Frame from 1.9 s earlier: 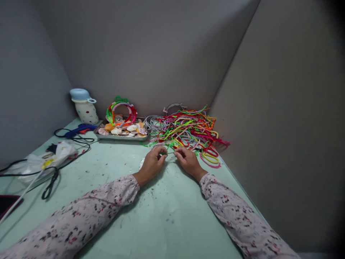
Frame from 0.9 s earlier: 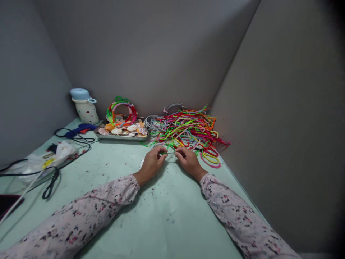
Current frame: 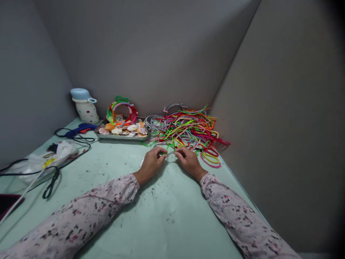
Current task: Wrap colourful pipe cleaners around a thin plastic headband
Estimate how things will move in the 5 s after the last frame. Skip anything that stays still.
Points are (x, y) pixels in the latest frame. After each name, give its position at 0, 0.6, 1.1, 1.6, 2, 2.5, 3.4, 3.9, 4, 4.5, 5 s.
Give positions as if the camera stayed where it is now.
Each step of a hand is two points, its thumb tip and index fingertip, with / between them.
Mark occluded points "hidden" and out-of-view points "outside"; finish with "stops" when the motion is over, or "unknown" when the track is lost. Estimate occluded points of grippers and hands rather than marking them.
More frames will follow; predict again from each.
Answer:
green pipe cleaner: (169, 147) (167, 146) (168, 146) (168, 146) (169, 149) (169, 150) (170, 153) stops

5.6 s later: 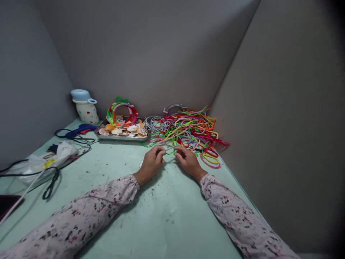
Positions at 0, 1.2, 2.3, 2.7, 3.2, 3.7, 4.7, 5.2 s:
green pipe cleaner: (171, 153) (174, 152) (182, 160) (182, 165) (182, 165) (183, 166) (182, 165) (181, 162)
left hand: (165, 152)/(166, 152) (163, 150)/(164, 151) (167, 157)/(169, 159) (167, 157)/(169, 161) (168, 156)/(168, 160) (167, 156)/(168, 162) (167, 161)/(168, 160) (166, 158)/(168, 156)

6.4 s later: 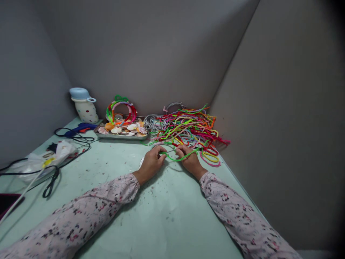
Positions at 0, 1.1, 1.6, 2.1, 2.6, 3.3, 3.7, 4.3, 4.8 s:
green pipe cleaner: (180, 160) (178, 156) (176, 153) (175, 148) (173, 146) (170, 145) stops

